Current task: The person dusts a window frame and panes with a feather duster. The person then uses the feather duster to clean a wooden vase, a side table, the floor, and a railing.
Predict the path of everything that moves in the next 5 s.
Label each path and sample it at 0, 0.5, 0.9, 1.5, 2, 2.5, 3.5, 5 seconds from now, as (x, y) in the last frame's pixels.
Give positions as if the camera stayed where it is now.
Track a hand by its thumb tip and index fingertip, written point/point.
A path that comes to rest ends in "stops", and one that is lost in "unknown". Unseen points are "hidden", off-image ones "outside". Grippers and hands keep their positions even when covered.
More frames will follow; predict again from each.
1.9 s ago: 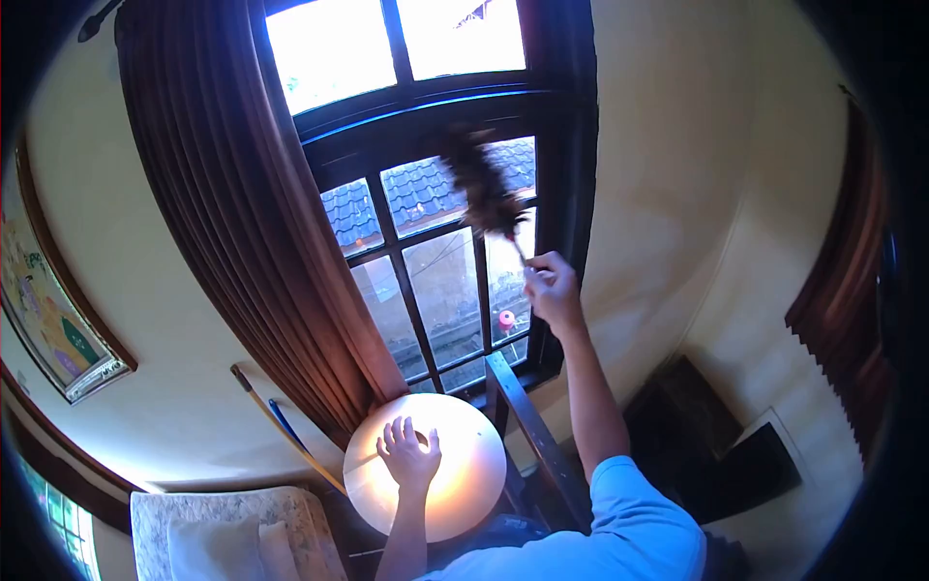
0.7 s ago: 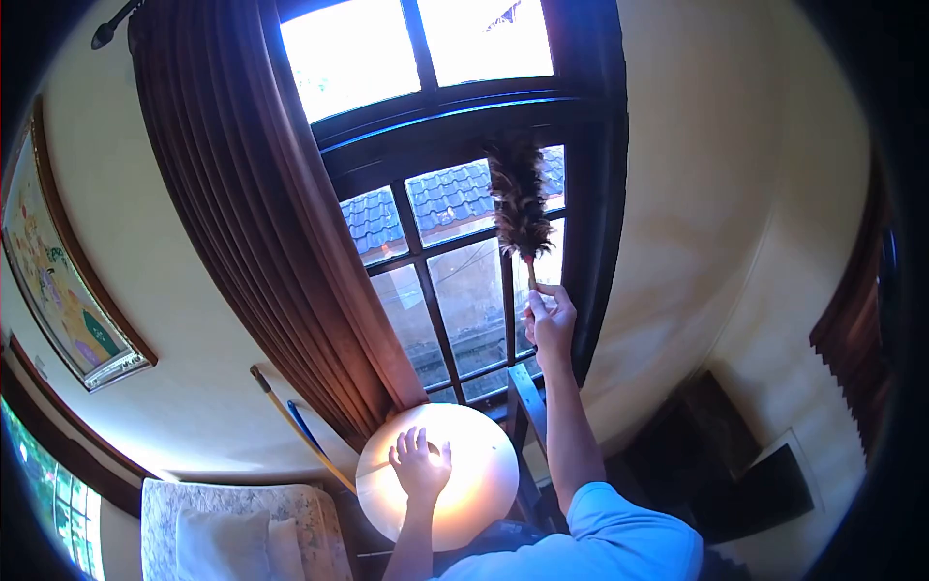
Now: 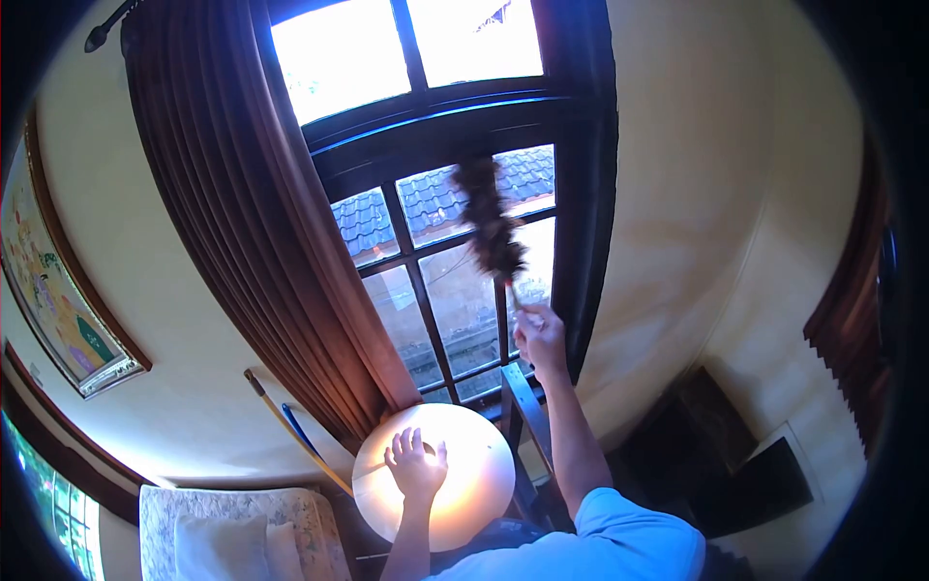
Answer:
brown feather duster: (491, 228) (498, 231) (484, 249) (456, 293) (457, 252) (421, 233) (366, 329) (401, 255)
right hand: (516, 313)/(514, 310) (519, 321)/(519, 316) (514, 341)/(514, 337) (508, 366)/(509, 362) (487, 346)/(486, 341) (440, 327)/(441, 321) (405, 375)/(408, 370) (455, 340)/(459, 341)

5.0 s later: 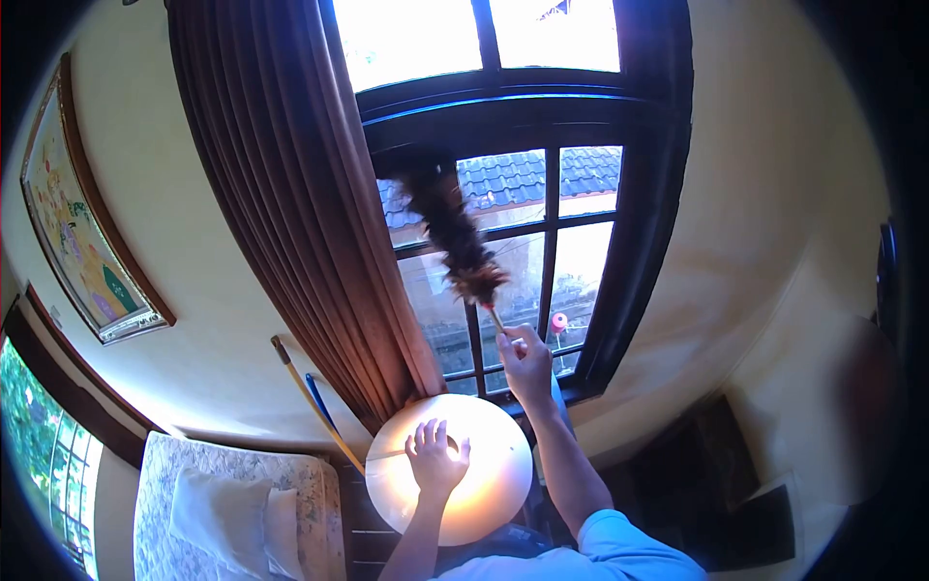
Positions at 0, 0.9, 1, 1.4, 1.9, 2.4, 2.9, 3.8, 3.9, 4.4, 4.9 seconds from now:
brown feather duster: (456, 241) (462, 257) (471, 249) (458, 287) (446, 235) (444, 293) (423, 281) (463, 241) (441, 255) (450, 300) (427, 298)
right hand: (500, 339)/(503, 339) (511, 347)/(516, 348) (510, 348)/(515, 349) (518, 366)/(522, 366) (489, 332)/(494, 331) (497, 371)/(503, 371) (474, 346)/(480, 345) (495, 331)/(498, 327) (488, 343)/(491, 339) (504, 374)/(508, 370) (485, 339)/(487, 337)

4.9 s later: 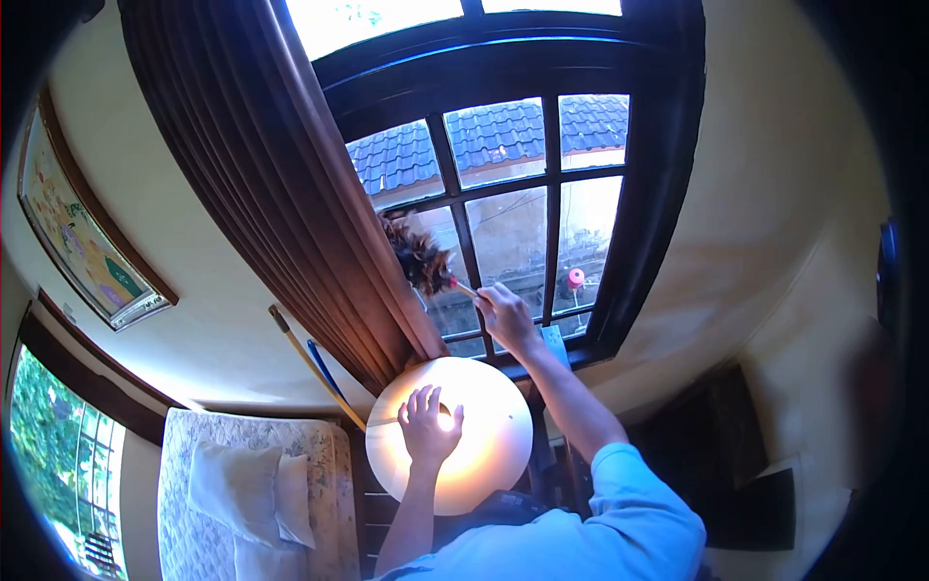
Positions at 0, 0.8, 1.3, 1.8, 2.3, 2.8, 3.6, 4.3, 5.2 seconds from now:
brown feather duster: (418, 259) (431, 254) (453, 273) (467, 285) (470, 248) (490, 272) (503, 279) (496, 259) (487, 275)
right hand: (480, 301)/(483, 298) (499, 307)/(501, 307) (526, 298)/(529, 295) (533, 300)/(537, 298) (552, 291)/(556, 290) (568, 308)/(574, 306) (579, 317)/(584, 315) (572, 316)/(577, 314) (565, 312)/(570, 313)

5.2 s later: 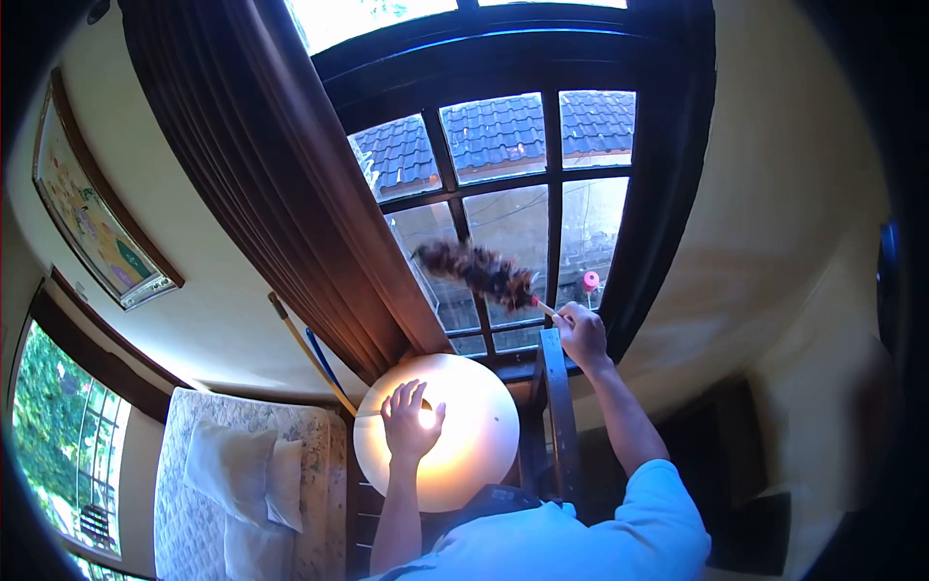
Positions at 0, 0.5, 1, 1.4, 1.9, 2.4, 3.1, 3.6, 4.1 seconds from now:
brown feather duster: (480, 273) (490, 260) (479, 249) (468, 252) (465, 274) (458, 255) (459, 282) (485, 240) (462, 244)
right hand: (558, 316)/(564, 316) (564, 327)/(568, 328) (548, 323)/(555, 325) (540, 320)/(548, 321) (538, 323)/(546, 323) (530, 316)/(538, 316) (522, 288)/(529, 287) (567, 290)/(574, 292) (543, 293)/(550, 293)

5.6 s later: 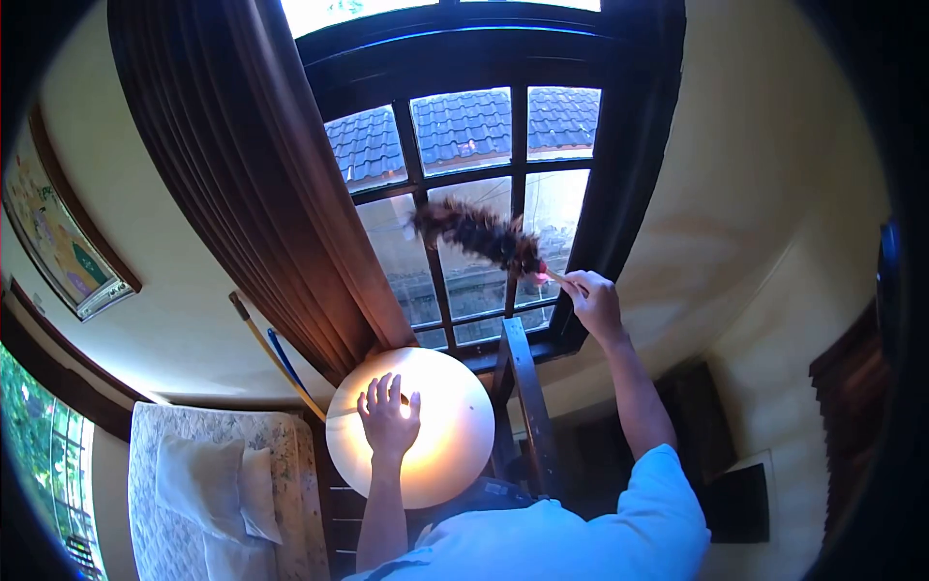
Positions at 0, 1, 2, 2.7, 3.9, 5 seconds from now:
brown feather duster: (483, 237) (489, 240) (541, 224) (568, 219) (600, 239) (575, 245)
right hand: (566, 284)/(567, 281) (571, 278)/(573, 273) (615, 279)/(617, 276) (631, 293)/(633, 291) (593, 328)/(596, 326) (612, 325)/(612, 324)

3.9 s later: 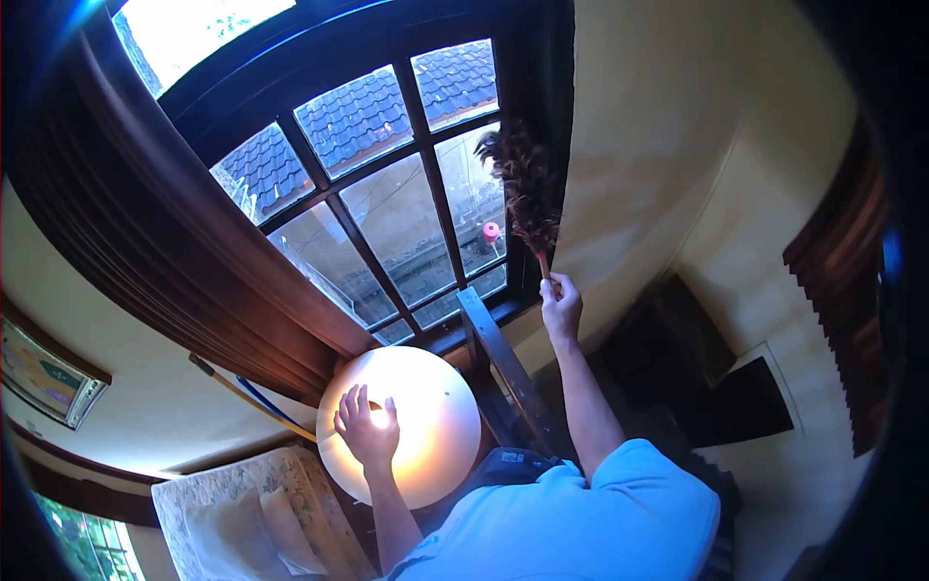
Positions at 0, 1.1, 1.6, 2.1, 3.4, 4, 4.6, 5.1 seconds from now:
brown feather duster: (525, 189) (502, 202) (489, 211) (541, 202) (519, 230) (551, 210) (549, 229) (544, 270)
right hand: (543, 281)/(546, 277) (562, 272)/(563, 270) (559, 277)/(560, 276) (566, 279)/(566, 280) (559, 298)/(562, 302) (572, 290)/(576, 295) (572, 292)/(574, 293) (565, 312)/(567, 313)

